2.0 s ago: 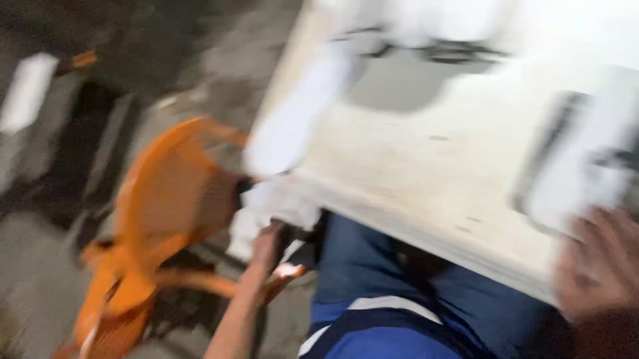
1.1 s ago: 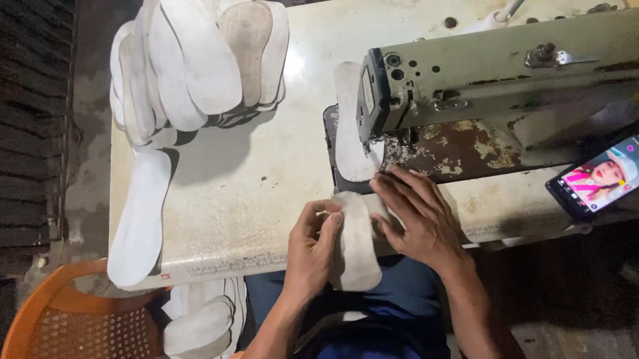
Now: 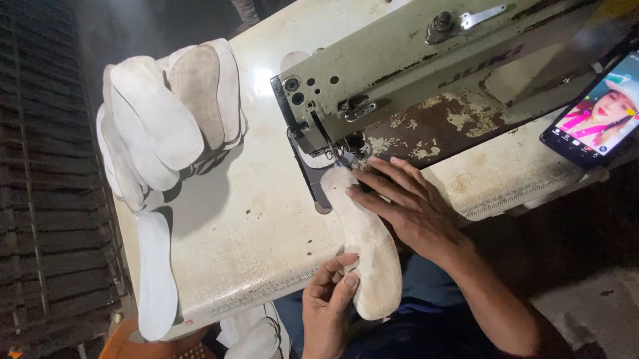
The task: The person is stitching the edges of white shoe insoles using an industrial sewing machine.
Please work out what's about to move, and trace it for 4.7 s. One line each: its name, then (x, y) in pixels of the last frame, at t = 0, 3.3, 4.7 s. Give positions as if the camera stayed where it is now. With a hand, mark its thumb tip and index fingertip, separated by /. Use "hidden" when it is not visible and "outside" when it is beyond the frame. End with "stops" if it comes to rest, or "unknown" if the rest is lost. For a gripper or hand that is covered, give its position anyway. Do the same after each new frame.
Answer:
beige stained insole: (365, 242) hidden (317, 146)
white insole: hidden outside (274, 347)
left hand: (354, 275)/(355, 258) (266, 348)/(253, 333) (270, 322)/(258, 329)

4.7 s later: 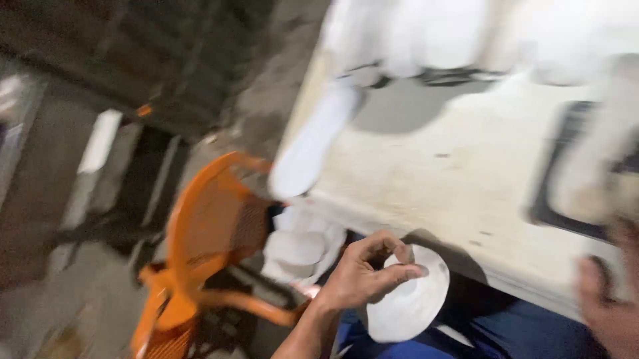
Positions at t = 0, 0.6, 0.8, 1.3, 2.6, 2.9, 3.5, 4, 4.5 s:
white insole: (559, 38) (559, 38) (559, 38) (559, 38) (559, 38) (559, 38) outside outside (464, 37)
beige stained insole: (594, 150) outside outside outside outside outside outside outside (521, 26)
white insole: (407, 294) (593, 297) (578, 315) (568, 297) (616, 259) (618, 251) (622, 233) (618, 228) (603, 188)
left hand: (420, 273)/(400, 267) (571, 287)/(566, 255) (533, 315)/(544, 301) (535, 290)/(538, 271) (576, 102)/(567, 98) (583, 68)/(572, 77) (564, 40)/(545, 44) outside (335, 170)/(336, 192)
right hand: (588, 261)/(614, 223) outside/(617, 252) outside/(628, 246) outside/(622, 245) (624, 271)/(621, 249) (611, 266)/(623, 246) (628, 268)/(626, 246) (636, 279)/(633, 239) (630, 248)/(622, 229)

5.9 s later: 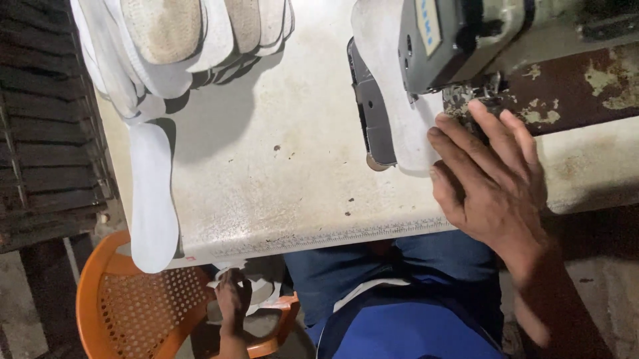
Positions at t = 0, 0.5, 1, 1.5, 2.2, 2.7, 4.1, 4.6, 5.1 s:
white insole: (399, 90) (403, 88) (429, 107) (435, 103) (435, 103) (435, 103) hidden hidden hidden
white insole: (238, 282) (300, 274) (401, 212) (435, 229) (430, 221) (431, 212) hidden hidden (408, 152)
left hand: (244, 283)/(244, 279) (287, 275)/(280, 267) (372, 195)/(380, 190) (429, 249)/(415, 211) (426, 264)/(419, 230) (424, 248)/(419, 217) unknown
right hand: (433, 167)/(429, 133) (436, 170)/(435, 137) (442, 178)/(446, 136) (476, 168)/(443, 152) (473, 166)/(445, 149) (472, 165)/(447, 146) unknown

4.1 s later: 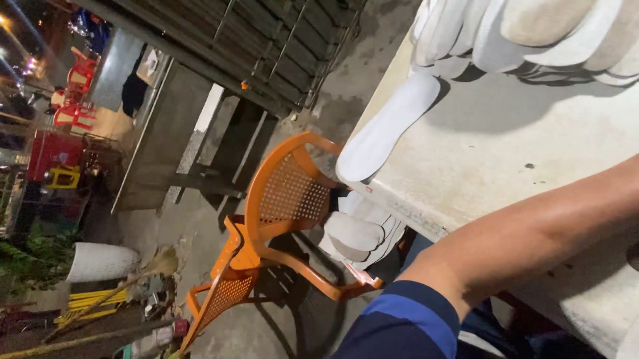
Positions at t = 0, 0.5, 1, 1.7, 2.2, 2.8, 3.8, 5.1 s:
white insole: hidden hidden hidden (349, 230) (342, 237) (367, 231) (599, 352) outside

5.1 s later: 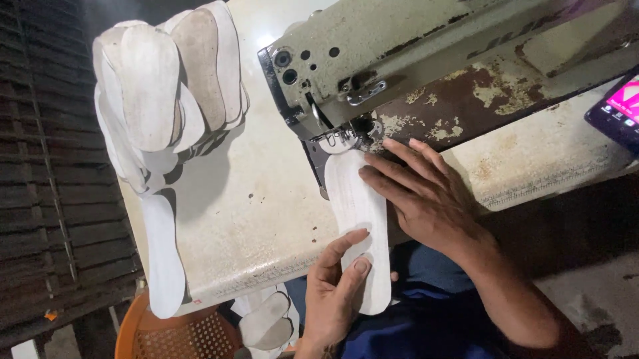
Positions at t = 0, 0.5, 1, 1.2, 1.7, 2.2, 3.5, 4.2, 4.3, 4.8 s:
white insole: (337, 141) (337, 141) (337, 141) (337, 141) (304, 14) (164, 65) hidden (155, 95) stops
white insole: (359, 231) (360, 214) (367, 195) (368, 193) (372, 185) (362, 181) (329, 165) (321, 151) (323, 149) (324, 147)
left hand: (365, 260)/(366, 232) (371, 240)/(367, 211) (291, 176)/(292, 162) (277, 130)/(278, 129) (285, 77)/(283, 79) (139, 83)/(134, 87) (281, 319)/(272, 306) (270, 313)/(266, 301) (269, 309)/(269, 302) (257, 318)/(255, 313)
right hand: (390, 185)/(361, 172) (385, 201)/(360, 179) (385, 191)/(365, 182) (384, 192)/(366, 182) (377, 203)/(362, 189) (383, 197)/(362, 189) (392, 193)/(376, 190) (373, 190)/(361, 180) (373, 189)/(361, 179) (370, 187)/(363, 169)

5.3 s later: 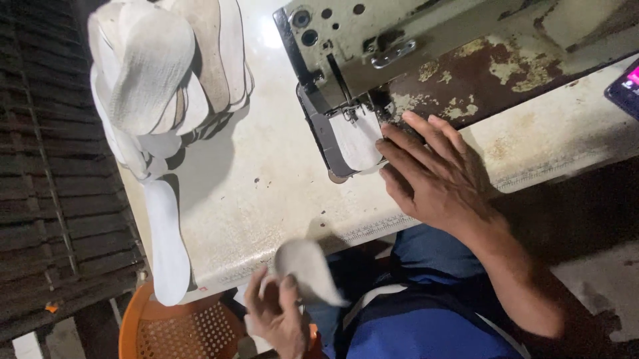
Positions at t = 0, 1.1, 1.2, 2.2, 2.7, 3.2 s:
white insole: (351, 130) (364, 119) stops
wide off-white insole: (308, 271) (402, 251) (399, 247) (390, 227) (384, 211) (382, 202)
left hand: (286, 284)/(268, 271) (388, 284)/(387, 275) (382, 277)/(381, 267) (370, 250)/(369, 234) (363, 233)/(363, 218) (367, 222)/(367, 206)
right hand: (382, 170)/(378, 142) (400, 173)/(376, 166) (399, 172)/(377, 165) (403, 171)/(378, 158) (407, 179)/(385, 152) (399, 183)/(375, 173)

